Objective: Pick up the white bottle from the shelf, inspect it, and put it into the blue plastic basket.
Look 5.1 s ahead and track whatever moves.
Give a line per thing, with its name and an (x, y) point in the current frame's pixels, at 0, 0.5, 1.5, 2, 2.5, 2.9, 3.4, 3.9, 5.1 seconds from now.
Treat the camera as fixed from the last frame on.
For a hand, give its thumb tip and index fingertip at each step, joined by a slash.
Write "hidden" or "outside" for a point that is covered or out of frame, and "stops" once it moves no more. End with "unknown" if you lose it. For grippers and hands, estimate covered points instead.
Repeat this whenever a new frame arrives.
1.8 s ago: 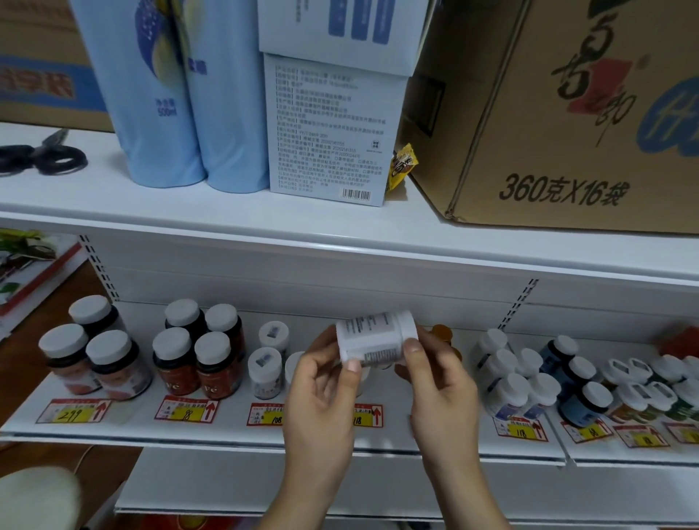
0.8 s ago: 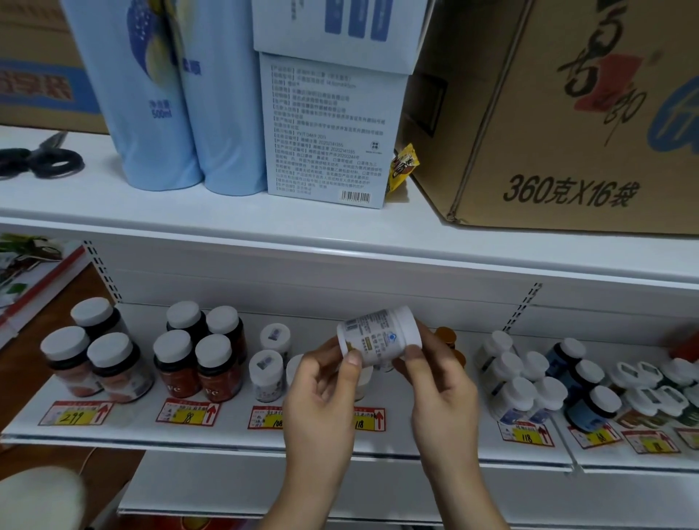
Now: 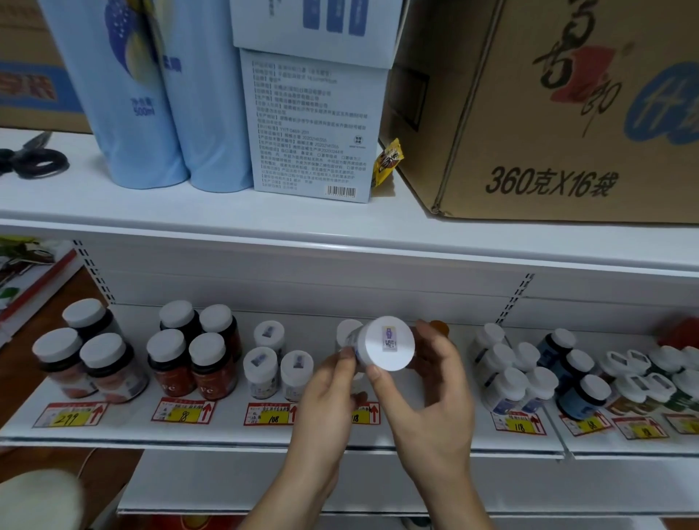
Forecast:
small white supplement bottle with sticker on lid: (382, 344) (376, 345) (374, 359) (389, 362) (378, 368) (376, 367) (377, 379) stops
small white supplement bottle with plain lid: (347, 332) (347, 332) (347, 332) (347, 332) (347, 332) (347, 332) (340, 330) (345, 309) (389, 356)
left hand: (347, 350)/(373, 346) (348, 355)/(352, 349) (369, 395)/(357, 351) (366, 421)/(358, 389) (346, 434)/(342, 410) (345, 431)/(340, 413) (341, 432)/(339, 414) (340, 398)/(343, 398) (352, 364)/(352, 357)
right hand: (370, 368)/(412, 326) (398, 362)/(405, 337) (409, 359)/(403, 338) (398, 372)/(394, 350) (383, 373)/(380, 352) (383, 362)/(380, 346) (342, 332)/(350, 322) (359, 309)/(362, 296) (409, 363)/(410, 341)

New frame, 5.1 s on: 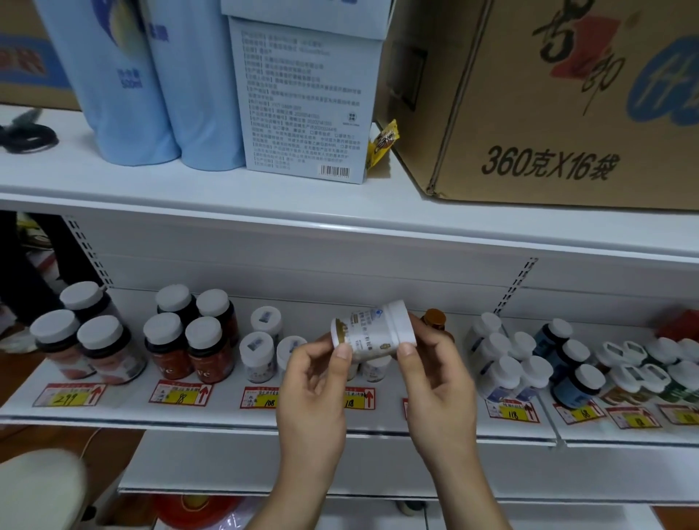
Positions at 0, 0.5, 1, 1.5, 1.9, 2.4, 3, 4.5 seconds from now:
small white supplement bottle with plain lid: (374, 331) (356, 332) (350, 325) (352, 325) (349, 324) (358, 327) (364, 335) (362, 333)
left hand: (344, 347)/(345, 341) (330, 343)/(332, 333) (329, 341)/(325, 325) (322, 332)/(325, 332) (319, 332)/(324, 334) (322, 333)/(338, 323) (337, 345)/(348, 331) (366, 368)/(345, 326)
right hand: (402, 348)/(403, 325) (392, 344)/(391, 326) (388, 339)/(387, 318) (388, 336)/(387, 316) (383, 339)/(383, 316) (358, 346)/(391, 315) (364, 358)/(379, 335) (394, 338)/(397, 327)

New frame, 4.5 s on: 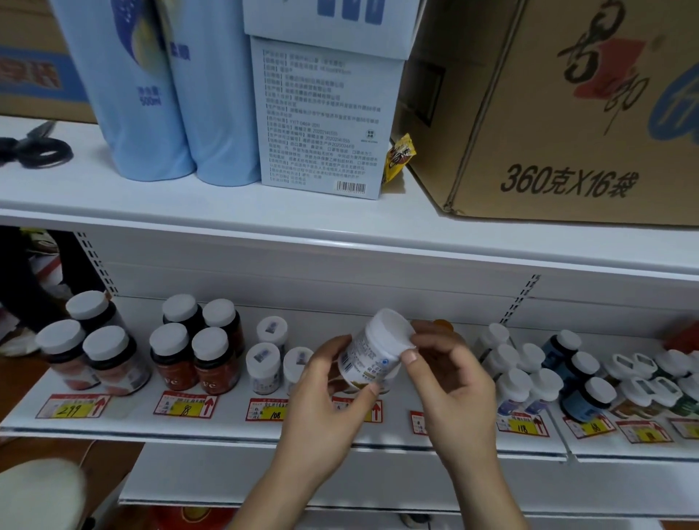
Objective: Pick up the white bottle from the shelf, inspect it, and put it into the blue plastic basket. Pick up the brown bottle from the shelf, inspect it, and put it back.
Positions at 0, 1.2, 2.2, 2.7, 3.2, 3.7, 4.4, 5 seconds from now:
small white supplement bottle with plain lid: (375, 349) outside hidden hidden hidden outside outside hidden
left hand: (378, 383)/(356, 340) outside unknown
right hand: (407, 353)/(410, 342) outside unknown

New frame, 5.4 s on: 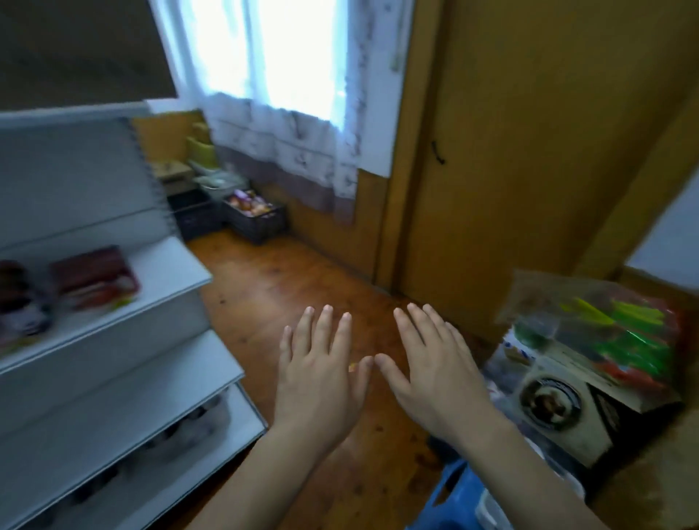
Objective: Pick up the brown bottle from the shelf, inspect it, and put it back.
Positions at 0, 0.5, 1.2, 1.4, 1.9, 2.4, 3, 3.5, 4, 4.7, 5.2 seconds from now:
left hand: (366, 354)/(342, 318) outside unknown
right hand: (379, 347)/(396, 301) outside unknown

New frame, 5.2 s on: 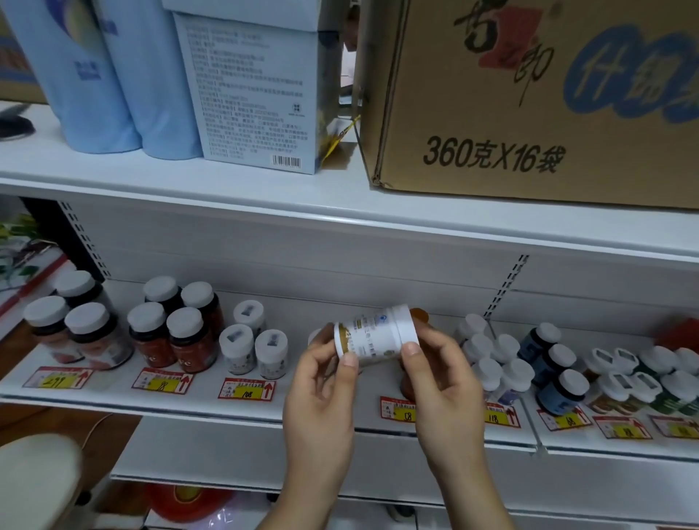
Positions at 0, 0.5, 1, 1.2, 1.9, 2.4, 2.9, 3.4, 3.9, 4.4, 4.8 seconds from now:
small white supplement bottle with plain lid: (375, 335) (372, 337) (348, 329) (346, 336) (355, 330) (363, 333) (372, 341) (369, 337) (365, 334) (357, 349) (358, 352)
left hand: (350, 356)/(349, 339) (348, 355)/(348, 341) (312, 345)/(314, 335) (306, 342)/(312, 344) (323, 341)/(326, 339) (324, 333)/(339, 343) (333, 336)/(359, 342) (342, 342)/(344, 346) (362, 349)/(326, 316) (334, 356)/(334, 331) (334, 357)/(348, 359)
right hand: (407, 346)/(406, 328) (405, 352)/(405, 333) (374, 343)/(375, 324) (370, 349)/(371, 328) (384, 345)/(382, 323) (370, 342)/(389, 327) (357, 359)/(393, 324) (388, 359)/(401, 326) (395, 364)/(391, 341) (368, 363)/(378, 325) (368, 359)/(373, 331)

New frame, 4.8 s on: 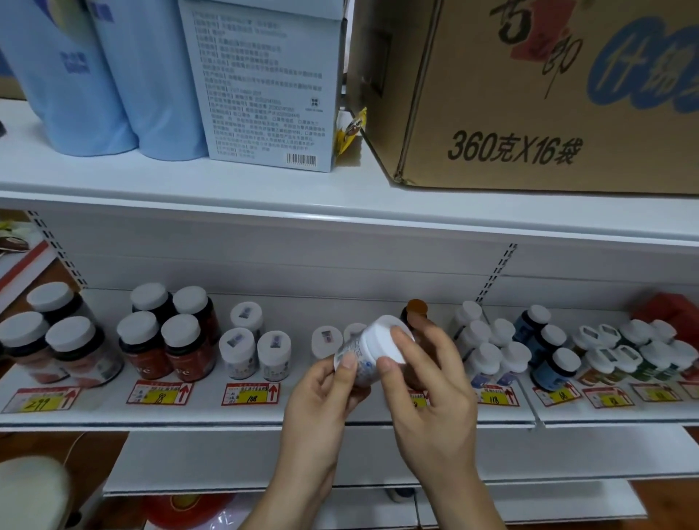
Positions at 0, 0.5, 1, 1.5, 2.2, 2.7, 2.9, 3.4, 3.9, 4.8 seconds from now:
small white supplement bottle with plain lid: (372, 350) (417, 373) outside outside hidden hidden outside outside outside hidden
left hand: (352, 358)/(362, 358) (394, 382)/(385, 362) outside outside unknown
right hand: (390, 358)/(392, 330) (442, 387)/(442, 355) outside outside unknown

